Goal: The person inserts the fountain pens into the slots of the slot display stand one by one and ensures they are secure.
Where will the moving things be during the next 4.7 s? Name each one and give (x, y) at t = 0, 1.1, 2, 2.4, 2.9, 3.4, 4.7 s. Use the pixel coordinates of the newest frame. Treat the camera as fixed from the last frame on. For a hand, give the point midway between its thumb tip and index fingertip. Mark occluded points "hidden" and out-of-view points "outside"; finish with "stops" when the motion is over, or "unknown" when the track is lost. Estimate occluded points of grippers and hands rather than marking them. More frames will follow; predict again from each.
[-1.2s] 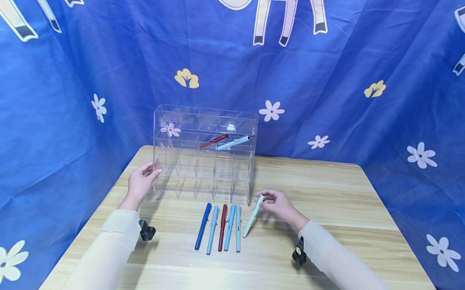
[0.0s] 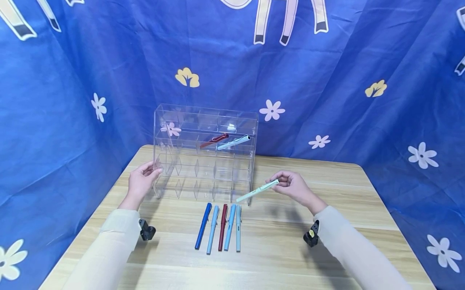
mint green fountain pen: (258, 191) (265, 154) (266, 141) (258, 141) (252, 142) stops
right hand: (259, 185) (269, 157) (268, 142) (257, 139) (248, 138) stops

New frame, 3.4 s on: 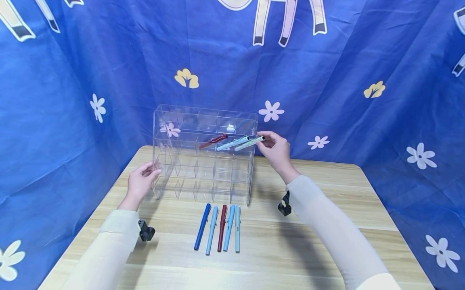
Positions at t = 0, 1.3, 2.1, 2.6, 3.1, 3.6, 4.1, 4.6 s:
right hand: (245, 137) (244, 137) (245, 137) (249, 137) (256, 144) (256, 157) (251, 172) (245, 185)

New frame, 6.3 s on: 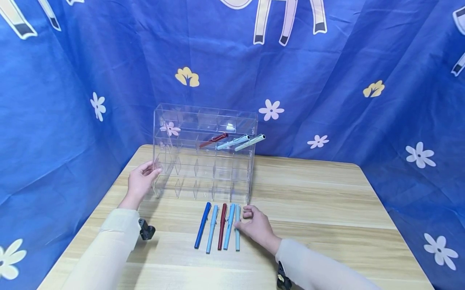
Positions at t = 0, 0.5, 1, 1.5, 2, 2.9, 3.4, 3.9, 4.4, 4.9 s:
grey-teal fountain pen: (238, 228) (237, 228) (238, 228) (240, 226) (241, 221) (242, 210) (238, 203) (232, 196) (227, 187) (220, 174)
right hand: (226, 218) (224, 219) (225, 221) (226, 219) (228, 216) (230, 207) (226, 204) (221, 193) (217, 184) (213, 174)

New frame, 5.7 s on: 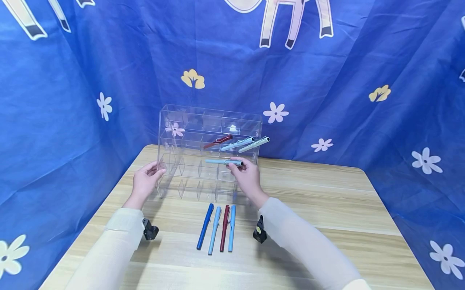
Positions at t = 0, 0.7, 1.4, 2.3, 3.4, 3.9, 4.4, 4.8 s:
right hand: (217, 162) (210, 160) (205, 161) (205, 161) (208, 162) (213, 163) (217, 170) (218, 184)

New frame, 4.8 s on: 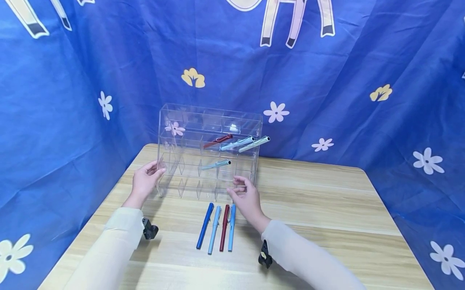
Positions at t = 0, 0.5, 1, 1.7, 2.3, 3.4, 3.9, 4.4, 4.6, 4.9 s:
sky blue fountain pen: (232, 228) (232, 228) (232, 228) (232, 228) (233, 228) (237, 227) (237, 225) (235, 220) (233, 219) (233, 215)
right hand: (218, 183) (219, 198) (222, 207) (220, 218) (219, 222) (223, 221) (223, 221) (222, 211) (221, 207) (222, 202)

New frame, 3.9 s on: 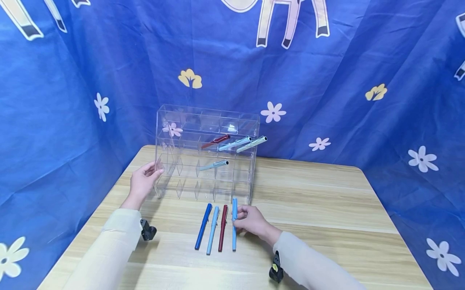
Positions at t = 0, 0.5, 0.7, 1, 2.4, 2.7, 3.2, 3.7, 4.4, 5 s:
sky blue fountain pen: (235, 225) (234, 220) (231, 219) (231, 215) (231, 200) (236, 190) (248, 173) (249, 167) (239, 166) (234, 166)
right hand: (222, 221) (221, 211) (220, 207) (220, 203) (225, 197) (230, 188) (242, 173) (243, 167) (230, 165) (223, 166)

